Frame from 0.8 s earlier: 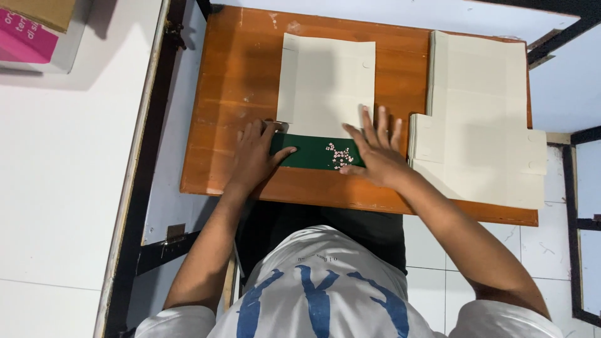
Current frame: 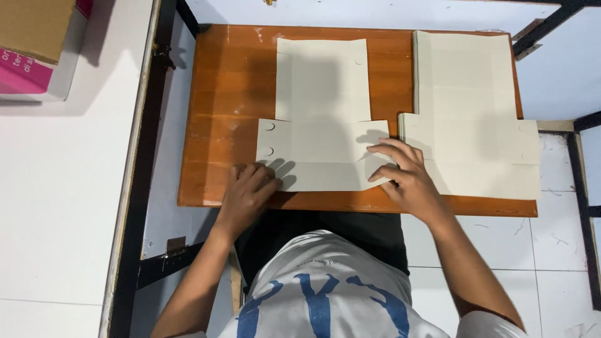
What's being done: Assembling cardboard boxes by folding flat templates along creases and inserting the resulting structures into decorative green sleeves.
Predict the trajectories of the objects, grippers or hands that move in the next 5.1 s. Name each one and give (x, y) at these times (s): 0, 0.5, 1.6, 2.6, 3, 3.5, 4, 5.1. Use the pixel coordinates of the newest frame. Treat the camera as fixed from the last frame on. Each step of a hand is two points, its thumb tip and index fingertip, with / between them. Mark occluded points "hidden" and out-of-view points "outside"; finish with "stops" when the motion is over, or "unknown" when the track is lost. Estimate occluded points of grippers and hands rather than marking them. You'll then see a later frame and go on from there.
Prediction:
left hand: (278, 182)/(277, 189) (311, 201)/(308, 193) (336, 193)/(343, 179) (331, 195)/(328, 157) (306, 198)/(305, 171) (307, 194)/(292, 163) (304, 210)/(294, 193) (285, 190)/(291, 175)
right hand: (377, 181)/(370, 185) (336, 196)/(331, 180) (346, 177)/(364, 128) (323, 207)/(333, 152) (318, 199)/(328, 151) (303, 210)/(299, 172) (304, 198)/(301, 166) (373, 179)/(404, 150)

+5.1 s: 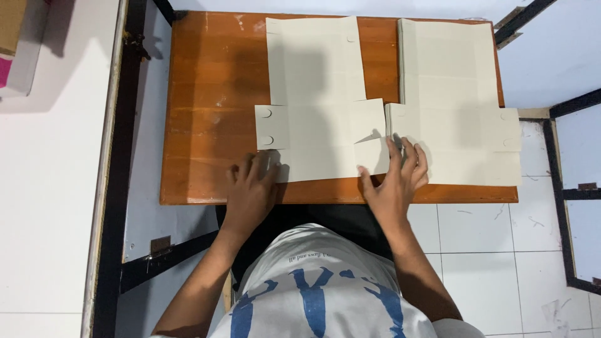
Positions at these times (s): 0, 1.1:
cream and green cardboard box template: (317, 99) (286, 114)
left hand: (273, 183)/(278, 168) (296, 170)/(296, 141)
right hand: (361, 170)/(392, 140) (305, 186)/(305, 156)

